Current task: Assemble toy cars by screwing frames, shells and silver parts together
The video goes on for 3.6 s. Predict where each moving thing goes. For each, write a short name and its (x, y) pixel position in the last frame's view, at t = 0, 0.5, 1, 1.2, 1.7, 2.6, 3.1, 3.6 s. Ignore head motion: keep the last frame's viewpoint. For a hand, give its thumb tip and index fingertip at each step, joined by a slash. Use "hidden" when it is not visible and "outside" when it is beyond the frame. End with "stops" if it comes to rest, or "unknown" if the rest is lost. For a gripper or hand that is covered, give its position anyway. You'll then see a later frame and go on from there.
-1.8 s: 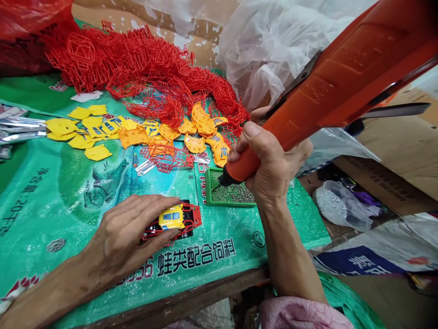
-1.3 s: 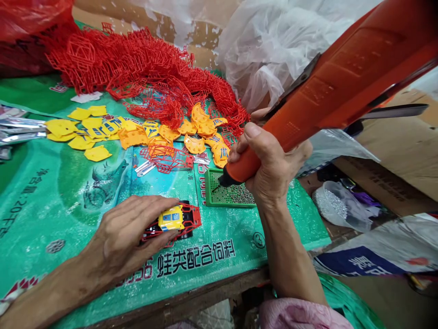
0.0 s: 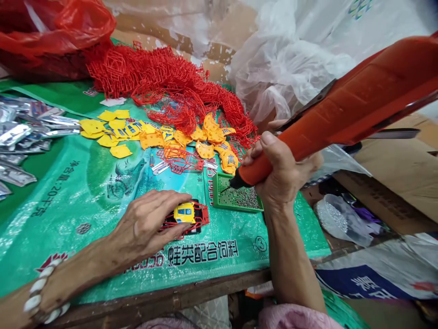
orange electric screwdriver: (339, 111) (327, 112) (328, 114) (335, 110) (340, 129) hidden (318, 168) (319, 166)
left hand: (188, 223)/(191, 200) (186, 222)/(190, 199) (186, 223)/(191, 200) (184, 221)/(191, 199) (189, 223)/(190, 201) (191, 224)/(190, 202) (191, 224)/(191, 202) (192, 224)/(195, 208)
right hand: (266, 132)/(273, 128) (257, 136)/(264, 132) (250, 138)/(257, 133) (256, 134)/(264, 128) (298, 121)/(302, 119) (279, 148)/(293, 132) (273, 152)/(291, 151) (271, 154)/(294, 136)

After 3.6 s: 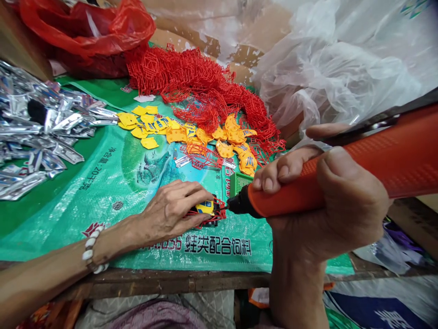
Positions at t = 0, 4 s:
left hand: (211, 215)/(215, 201) (204, 215)/(209, 214)

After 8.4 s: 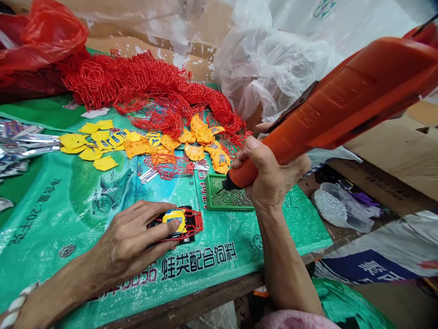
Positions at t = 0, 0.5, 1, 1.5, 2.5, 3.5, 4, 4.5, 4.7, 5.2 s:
orange electric screwdriver: (325, 111) (316, 111) (288, 121) hidden hidden (318, 109) (305, 111) (325, 104) (352, 90) (331, 96)
toy car with red frame and black chassis: (174, 224) (173, 225) (172, 228) (171, 228) (171, 229) (174, 231) (174, 231) (170, 225) (162, 221) (157, 222)
left hand: (173, 237)/(181, 225) (171, 239)/(181, 226) (174, 233)/(176, 219) (176, 235)/(171, 207) (179, 237)/(173, 215) (174, 245)/(177, 228) (175, 243)/(178, 227) (157, 230)/(176, 224) (143, 234)/(170, 230) (159, 233)/(167, 230)

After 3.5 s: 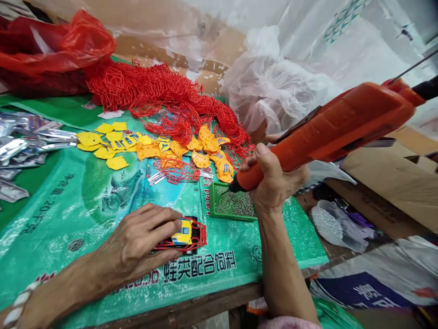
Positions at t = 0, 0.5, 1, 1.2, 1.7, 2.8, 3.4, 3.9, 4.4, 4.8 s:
orange electric screwdriver: (322, 135) (311, 135) (329, 132) (344, 126) (326, 130) (299, 130) (296, 117) hidden hidden hidden
toy car with red frame and black chassis: (180, 234) (180, 234) (177, 227) (171, 223) (166, 224) (166, 223) (170, 225) (174, 222) (177, 222) (177, 224)
left hand: (180, 247)/(183, 231) (181, 246)/(184, 230) (164, 231)/(182, 227) (153, 234)/(177, 232) (168, 234)/(175, 232) (172, 245)/(175, 201) (167, 241)/(174, 203) (174, 240)/(174, 207) (175, 234)/(174, 212) (171, 239)/(171, 225)
right hand: (258, 144)/(268, 140) (252, 144)/(263, 141) (276, 135)/(284, 133) (293, 128)/(298, 127) (276, 132)/(283, 128) (262, 120)/(269, 120) (245, 106)/(253, 103) unknown

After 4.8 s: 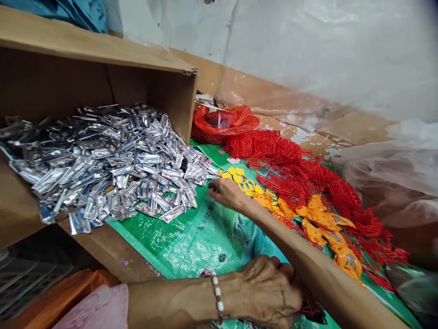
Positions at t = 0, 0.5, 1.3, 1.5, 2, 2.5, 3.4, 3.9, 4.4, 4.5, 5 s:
toy car with red frame and black chassis: (301, 300) (302, 299) (282, 293) (289, 296) (289, 299) (289, 295) (292, 296) (294, 296) (291, 299) (292, 300) (290, 297)
small yellow roof panel: hidden (234, 189) (313, 288) (293, 249) (259, 186) (270, 196) stops
orange hood shell with blue stripes: (263, 200) (263, 200) (263, 200) (263, 200) (271, 199) (318, 241) (317, 302) (331, 307) (318, 307) (319, 307) (331, 310)
left hand: (295, 313)/(288, 293) (294, 317)/(291, 284) (278, 310)/(288, 277) (283, 320)/(294, 281) (285, 325)/(290, 283) (281, 317)/(289, 282) (289, 314)/(296, 282) (285, 315)/(299, 274) (266, 309)/(290, 260) (269, 311)/(291, 259) (271, 310)/(294, 261)
right hand: (207, 194)/(209, 188) (224, 183)/(226, 179) (345, 294)/(330, 281) (310, 253)/(302, 244) (253, 203)/(254, 196) (334, 250)/(325, 253) (313, 328)/(305, 299) outside/(319, 283) outside/(304, 283) outside/(305, 282) outside/(318, 284)

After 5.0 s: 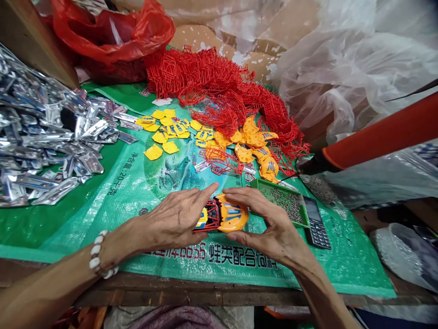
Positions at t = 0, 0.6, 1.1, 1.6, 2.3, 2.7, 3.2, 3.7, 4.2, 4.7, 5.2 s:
toy car with red frame and black chassis: (213, 216) (212, 216) (213, 215) (209, 214) (210, 217) (212, 219) (207, 215) (197, 196) (200, 209) (205, 211) (209, 212)
orange hood shell with blue stripes: (233, 214) (231, 212) (231, 213) (233, 213) (235, 213) (236, 214) (236, 214) (220, 163) (237, 173) (242, 175) (246, 178)
left hand: (201, 231)/(214, 186) (202, 230)/(218, 189) (204, 229)/(219, 189) (204, 226)/(229, 213) (202, 227)/(222, 202) (202, 224)/(225, 203) (201, 220)/(225, 213) (191, 193)/(204, 184) (191, 199)/(210, 204) (191, 200)/(215, 204) (197, 202)/(220, 209)
right hand: (226, 235)/(224, 198) (226, 235)/(221, 201) (227, 238)/(224, 204) (225, 240)/(232, 180) (223, 237)/(224, 198) (224, 237)/(225, 198) (223, 242)/(223, 195) (264, 209)/(250, 192) (255, 183)/(241, 172) (253, 179)/(239, 174) (259, 174)/(239, 184)

